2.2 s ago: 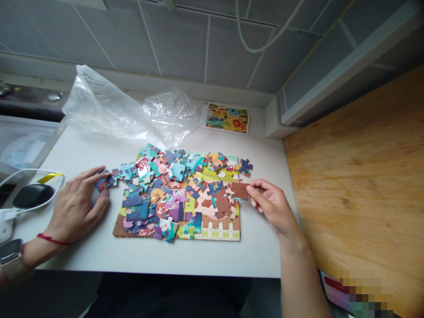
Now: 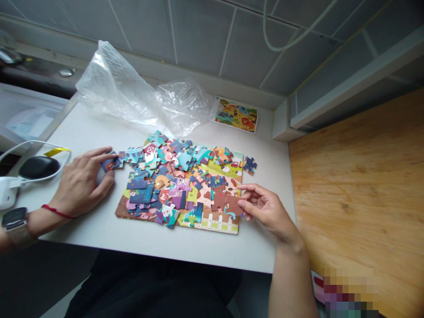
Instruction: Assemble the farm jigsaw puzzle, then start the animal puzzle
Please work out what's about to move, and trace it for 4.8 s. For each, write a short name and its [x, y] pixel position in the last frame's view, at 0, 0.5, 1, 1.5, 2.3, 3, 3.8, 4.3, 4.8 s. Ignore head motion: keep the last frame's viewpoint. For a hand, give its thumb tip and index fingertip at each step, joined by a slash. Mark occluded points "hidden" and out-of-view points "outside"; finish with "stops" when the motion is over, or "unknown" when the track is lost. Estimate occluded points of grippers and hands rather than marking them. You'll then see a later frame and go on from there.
brown puzzle piece: [233, 206] [223, 220] [222, 222] [221, 221] [221, 219] [216, 212] stops
left hand: [114, 172]/[118, 153] [114, 171]/[117, 155] [114, 170]/[116, 155] [114, 171]/[116, 156] [115, 171]/[116, 156] [112, 169]/[111, 151] [102, 169]/[74, 141] [97, 172]/[55, 140] [89, 169]/[73, 145]
right hand: [238, 201]/[237, 191] [223, 216]/[228, 214] [219, 212]/[224, 218] [218, 209]/[224, 215] [225, 202]/[230, 208] [218, 198]/[211, 183] [231, 180]/[231, 180] [235, 179]/[235, 178] [241, 180]/[239, 180]

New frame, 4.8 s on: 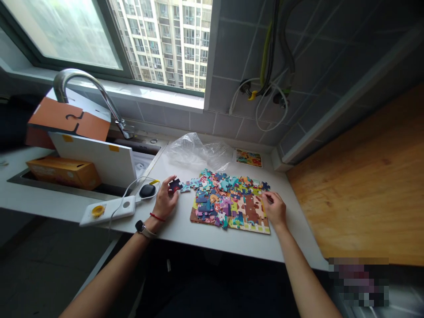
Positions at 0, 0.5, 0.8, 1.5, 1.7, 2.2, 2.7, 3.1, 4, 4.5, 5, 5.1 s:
orange and teal puzzle piece: [246, 182] [249, 182] [248, 183] [258, 190] [260, 199] [258, 208] [257, 210] [257, 208] [259, 206] [260, 217] stops
left hand: [177, 190]/[175, 176] [182, 191]/[175, 177] [186, 194]/[182, 180] [252, 229]/[257, 218] [253, 228]/[256, 216] [249, 223]/[252, 212] [250, 221]/[252, 212] [249, 224]/[254, 210] [249, 221]/[249, 209] [249, 221]/[250, 206] stops
right hand: [263, 195]/[261, 196] [247, 183]/[249, 178] [246, 183]/[249, 179] [260, 189]/[257, 185] [260, 196]/[260, 196] [255, 201]/[255, 202] [252, 203]/[260, 203] [253, 201]/[258, 202] [259, 210]/[254, 197] [260, 220]/[256, 213] [258, 219]/[258, 216] [257, 219]/[259, 216]

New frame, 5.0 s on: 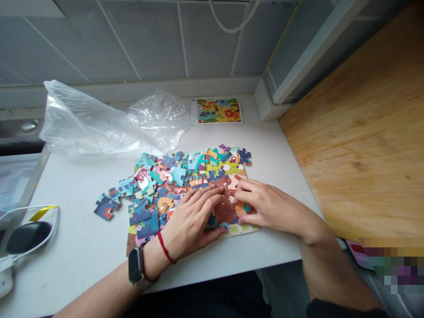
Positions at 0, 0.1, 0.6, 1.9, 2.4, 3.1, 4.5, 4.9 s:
left hand: [226, 225]/[226, 199] [227, 225]/[226, 199] [228, 225]/[226, 199] [221, 217]/[222, 208] [206, 212]/[222, 206] [206, 212]/[223, 204] [212, 210]/[222, 205] [201, 208]/[220, 206]
right hand: [240, 213]/[240, 210] [239, 213]/[241, 210] [241, 215]/[234, 207] [248, 214]/[246, 200] [248, 212]/[243, 197] [248, 218]/[246, 208] [245, 214]/[247, 206] [238, 174]/[247, 181]

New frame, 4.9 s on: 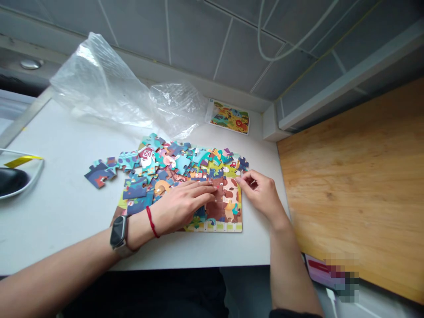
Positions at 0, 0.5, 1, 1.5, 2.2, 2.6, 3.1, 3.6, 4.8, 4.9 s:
left hand: [196, 200]/[214, 202] [159, 165]/[183, 165] [155, 163]/[164, 152] [169, 168]/[176, 158] [191, 180]/[196, 171] [199, 186]/[200, 175] [195, 192]/[189, 196] [199, 191]/[196, 191] [216, 163]/[224, 154] [216, 163]/[224, 155]
right hand: [237, 178]/[242, 186] [258, 161]/[245, 173] [255, 164]/[245, 173] [252, 163]/[245, 173] [247, 161]/[238, 176] [244, 163]/[235, 179] [237, 166]/[234, 170] [225, 162]/[226, 148] [234, 163]/[228, 157] [234, 164]/[227, 158]

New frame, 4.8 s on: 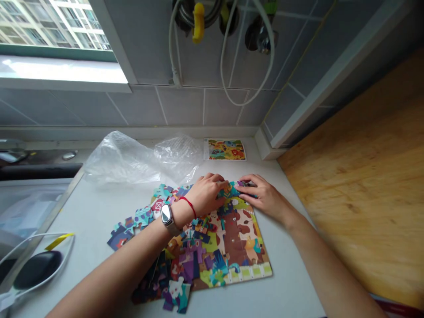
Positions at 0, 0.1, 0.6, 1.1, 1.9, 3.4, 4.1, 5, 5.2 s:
blue and orange puzzle piece: [174, 242] [174, 242] [174, 242] [174, 242] [174, 242] [174, 242] [175, 241] [277, 199] [271, 192]
left hand: [223, 197]/[228, 186] [223, 197]/[229, 187] [222, 197]/[231, 187] [223, 196]/[230, 187] [225, 201]/[230, 196] [195, 180]/[196, 171] [193, 186]/[197, 172] [214, 210]/[218, 205] [223, 216]/[225, 218]
right hand: [241, 193]/[233, 189] [240, 194]/[232, 190] [241, 195]/[232, 192] [244, 192]/[238, 178] [252, 189]/[245, 178] [213, 220]/[207, 220] [172, 248]/[171, 228] [267, 194]/[270, 189] [259, 194]/[257, 180]

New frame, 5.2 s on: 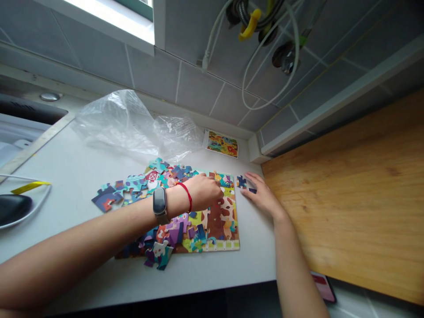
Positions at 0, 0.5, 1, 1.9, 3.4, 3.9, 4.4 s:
dark blue knobbed puzzle piece: [242, 181] [245, 181] [233, 194] [224, 195] [227, 196] [226, 195] [229, 198]
left hand: [212, 198]/[213, 200] [214, 207]/[222, 191] [209, 207]/[221, 190] [208, 206]/[222, 183] unknown
right hand: [242, 188]/[243, 177] [242, 182]/[243, 175] [233, 190]/[229, 185] [225, 195]/[222, 192] [229, 188]/[226, 190] [227, 189]/[223, 191] [229, 203]/[228, 193]

